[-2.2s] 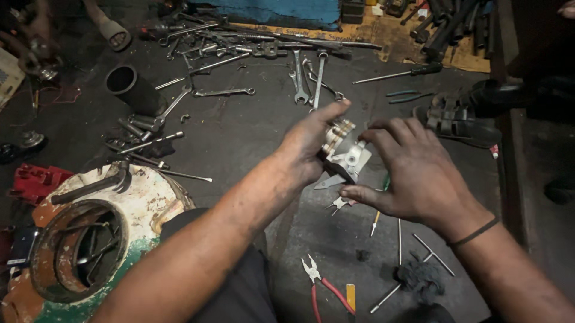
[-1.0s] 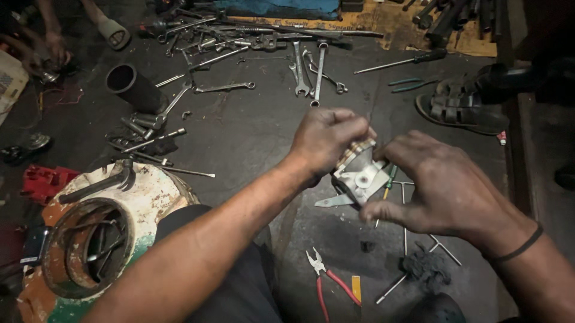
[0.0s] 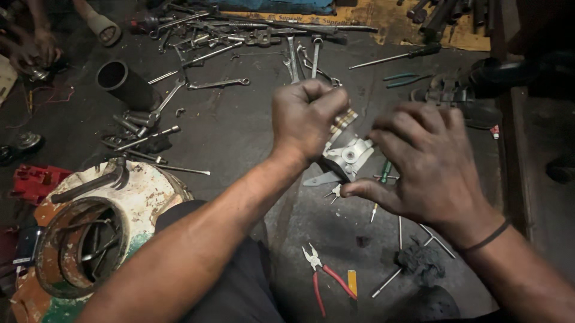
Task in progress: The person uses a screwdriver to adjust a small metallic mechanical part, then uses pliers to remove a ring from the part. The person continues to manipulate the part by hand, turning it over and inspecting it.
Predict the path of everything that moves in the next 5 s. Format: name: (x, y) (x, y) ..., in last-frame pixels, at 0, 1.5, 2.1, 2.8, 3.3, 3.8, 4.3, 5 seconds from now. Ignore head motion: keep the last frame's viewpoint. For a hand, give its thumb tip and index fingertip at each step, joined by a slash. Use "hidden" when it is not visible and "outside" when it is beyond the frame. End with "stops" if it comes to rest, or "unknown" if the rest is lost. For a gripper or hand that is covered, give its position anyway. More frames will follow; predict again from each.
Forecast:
right hand: (349, 198)/(379, 140) (338, 200)/(369, 137) (339, 200)/(371, 142) (337, 198)/(368, 134) (336, 201)/(372, 148) (336, 198)/(376, 154) (335, 199)/(372, 157) (327, 198)/(360, 136)

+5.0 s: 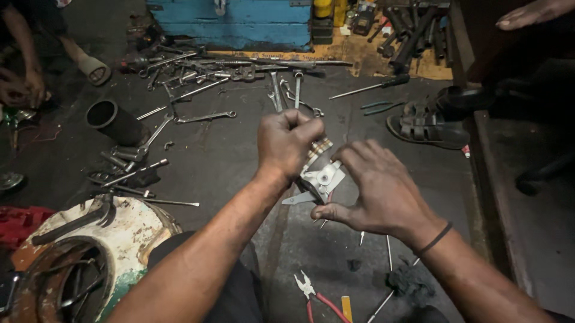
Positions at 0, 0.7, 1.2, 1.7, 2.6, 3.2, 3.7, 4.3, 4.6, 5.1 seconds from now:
small metal fuel pump: (320, 168) (325, 152) (339, 137) (347, 133) (356, 146) (320, 145) (327, 148) (324, 155) (318, 151) (317, 148)
left hand: (317, 125)/(317, 131) (308, 113)/(314, 112) (319, 97)/(332, 140) (320, 114)/(327, 120) (337, 112)/(364, 126) (318, 105)/(335, 116) (309, 106)/(344, 116) (325, 115)/(334, 125) (315, 112)/(326, 120) (310, 111)/(318, 116)
right hand: (312, 219)/(337, 160) (316, 178)/(327, 147) (353, 167)/(366, 130) (389, 134)/(378, 120) (344, 175)/(385, 126) (350, 178)/(353, 151) (329, 204)/(358, 142) (334, 189)/(339, 146) (323, 178)/(340, 149) (327, 177)/(339, 142)

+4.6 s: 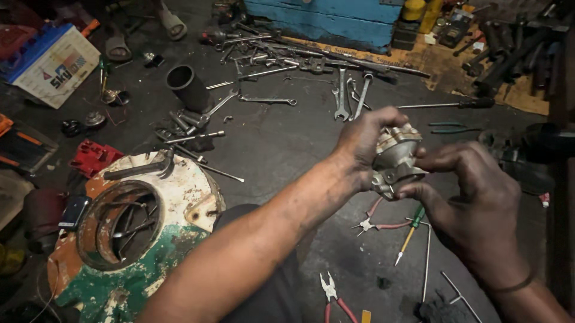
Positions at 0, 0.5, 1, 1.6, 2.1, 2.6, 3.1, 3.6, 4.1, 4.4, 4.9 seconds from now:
small metal fuel pump: (395, 159) (395, 156) (397, 159) (400, 159) (396, 155) (387, 151) (402, 156) (398, 166) (398, 157) (419, 150) (432, 155)
left hand: (401, 118)/(410, 129) (395, 116)/(402, 123) (398, 115)/(405, 124) (398, 116)/(405, 126) (395, 115)/(404, 127) (388, 113)/(394, 119) (417, 136)/(410, 124) (399, 126)/(400, 119) (395, 122)/(398, 110) (405, 113)/(411, 115) (434, 141)/(419, 134)
right hand: (397, 188)/(426, 163) (401, 188)/(426, 156) (400, 185)/(431, 160) (406, 187)/(436, 158) (401, 185)/(433, 154) (429, 173)/(443, 153) (438, 163)/(386, 214) (427, 165)/(404, 208) (444, 165)/(390, 184) (435, 175)/(427, 164) (445, 182)/(501, 153)

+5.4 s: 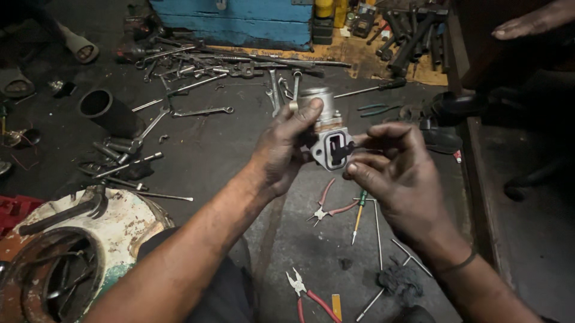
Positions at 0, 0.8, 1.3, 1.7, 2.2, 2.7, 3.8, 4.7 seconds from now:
small metal fuel pump: (327, 132) (352, 140) (372, 136) (358, 137) (344, 129) (345, 147) (293, 145) (303, 147)
large red-handled combination pliers: (303, 293) (303, 293) (303, 293) (303, 293) (303, 293) (303, 293) (331, 270) (400, 178)
left hand: (315, 104)/(322, 106) (323, 128)/(331, 135) (357, 159)/(352, 118) (345, 140)/(333, 125) (317, 108)/(320, 144) (320, 114)/(307, 155) (315, 164)/(284, 129) (311, 161)/(299, 126)
right hand: (354, 169)/(372, 134) (383, 152)/(368, 144) (425, 132)/(379, 150) (401, 144)/(356, 171) (384, 155)/(347, 156) (366, 174)/(390, 131) (341, 274)/(342, 266) (402, 200)/(387, 212)

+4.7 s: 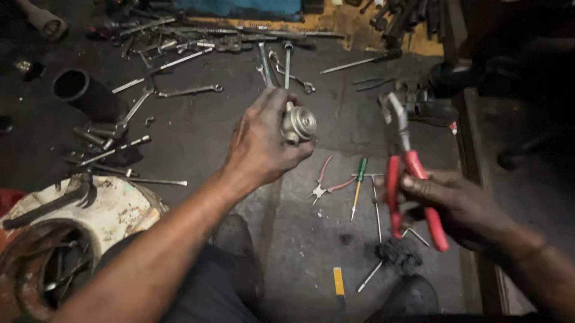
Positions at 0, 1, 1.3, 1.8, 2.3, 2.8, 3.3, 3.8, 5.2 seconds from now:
small metal fuel pump: (299, 125) (305, 155) (304, 159) (300, 167) (303, 178) (304, 182) (291, 188) (300, 174) (306, 177)
large red-handled combination pliers: (404, 154) (380, 164) (379, 167) (372, 172) (366, 184) (367, 187) (361, 184) (361, 206) (360, 207)
left hand: (309, 140)/(294, 101) (307, 175)/(315, 127) (306, 180)/(316, 133) (301, 186)/(313, 151) (305, 192)/(309, 167) (302, 202)/(306, 180) (294, 212)/(303, 195) (297, 189)/(312, 156) (300, 169)/(322, 159)
right hand: (406, 178)/(390, 190) (422, 188)/(404, 159) (416, 179)/(405, 157) (403, 174)/(409, 150) (398, 198)/(401, 166) (396, 202)/(395, 164) (400, 177)/(389, 155) (383, 233)/(377, 231) (377, 231)/(373, 238)

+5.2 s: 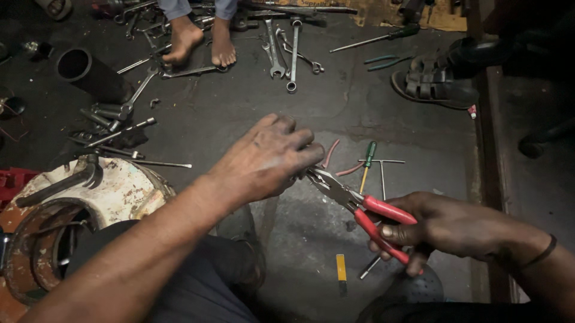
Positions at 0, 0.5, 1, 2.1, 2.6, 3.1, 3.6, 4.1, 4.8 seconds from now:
small metal fuel pump: (301, 170) (302, 171) (299, 169) (300, 166) (298, 157) (317, 150) (319, 157) (344, 157) (358, 142)
large red-handled combination pliers: (358, 204) (359, 201) (361, 189) (359, 194) (372, 163) (337, 243) (301, 239) stops
left hand: (295, 161)/(318, 151) (295, 161)/(319, 152) (286, 179)/(313, 152) (286, 162)/(314, 146) (292, 172)/(310, 143) (330, 168)/(326, 134) (335, 171)/(335, 140) (360, 170)/(364, 137) (375, 158)/(376, 119)
right hand: (375, 230)/(371, 236) (376, 228)/(377, 235) (397, 205)/(381, 174) (377, 225)/(373, 207) (411, 185)/(393, 153) (351, 267)/(350, 253) (355, 155)/(360, 149) (366, 161)/(364, 153) (378, 139)/(383, 133)

